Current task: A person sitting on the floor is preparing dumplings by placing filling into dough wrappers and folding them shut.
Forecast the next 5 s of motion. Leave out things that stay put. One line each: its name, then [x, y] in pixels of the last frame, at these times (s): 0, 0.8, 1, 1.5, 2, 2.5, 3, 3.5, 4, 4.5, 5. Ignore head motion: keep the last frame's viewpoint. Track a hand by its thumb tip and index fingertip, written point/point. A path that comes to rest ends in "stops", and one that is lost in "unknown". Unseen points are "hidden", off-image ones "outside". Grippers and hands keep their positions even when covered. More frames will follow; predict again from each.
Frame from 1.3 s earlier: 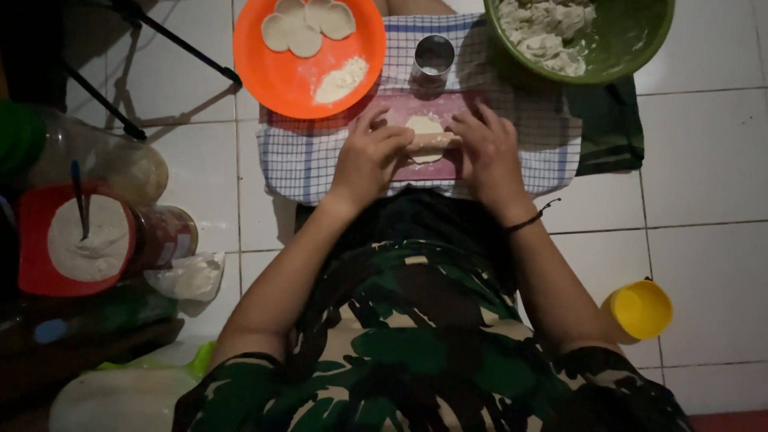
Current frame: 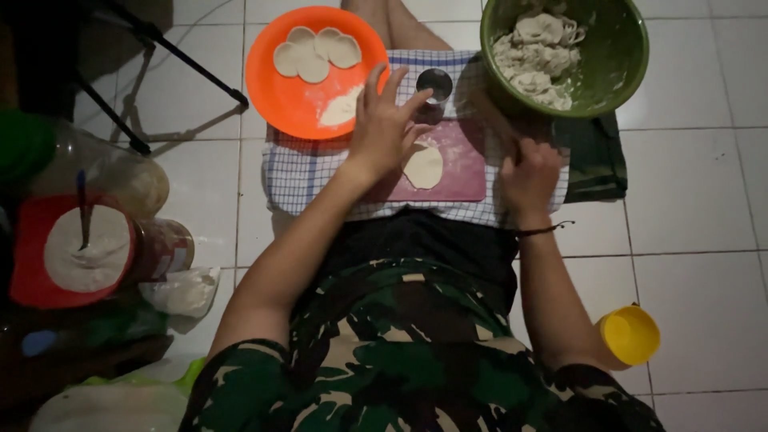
metal ring cutter: [432, 90] [425, 154] [424, 154] [425, 158] [425, 150] [424, 144] [426, 151] [430, 83] stops
dough trimming strip: hidden hidden hidden hidden hidden hidden hidden hidden [411, 139] [408, 156] [437, 145]
left hand: [424, 126]/[428, 92] [413, 167]/[415, 149] [412, 166]/[413, 146] [418, 135]/[418, 133] [415, 134]/[411, 139] [408, 137]/[401, 148] [388, 128]/[395, 125] [403, 143]/[406, 133] [419, 137]/[414, 127] [408, 136]/[409, 127] [418, 142]/[418, 131]
right hand: [512, 157]/[517, 146] [434, 171]/[439, 141] [433, 172]/[437, 142] [436, 143]/[438, 144] [434, 136]/[435, 140] [428, 128]/[425, 117] [427, 173]/[427, 113] [433, 107]/[447, 58] [472, 116]/[468, 113] [447, 142]/[446, 137] [452, 151]/[459, 147]

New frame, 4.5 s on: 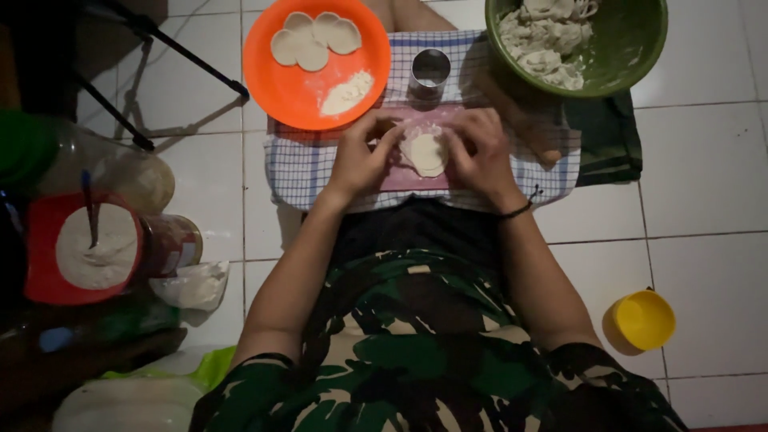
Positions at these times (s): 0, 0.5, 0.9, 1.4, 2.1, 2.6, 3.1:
flat dough wrapper: [425, 152] [425, 152] [427, 146] [423, 144] [424, 154] [325, 82] [270, 58]
dough trimming strip: [404, 148] [434, 136] [453, 124] [443, 117] [443, 117] [428, 135] [420, 125]
left hand: [404, 128]/[404, 118] [414, 133]/[414, 122] [430, 162]/[422, 134] [425, 152]/[428, 128] [415, 160]/[420, 150] [319, 74]/[321, 72] [271, 51]/[268, 45]
right hand: [444, 132]/[443, 126] [450, 141]/[457, 136] [456, 119]/[460, 115] [429, 159]/[433, 133] [433, 157]/[432, 148] [432, 135]/[428, 122] [420, 137]/[417, 127]

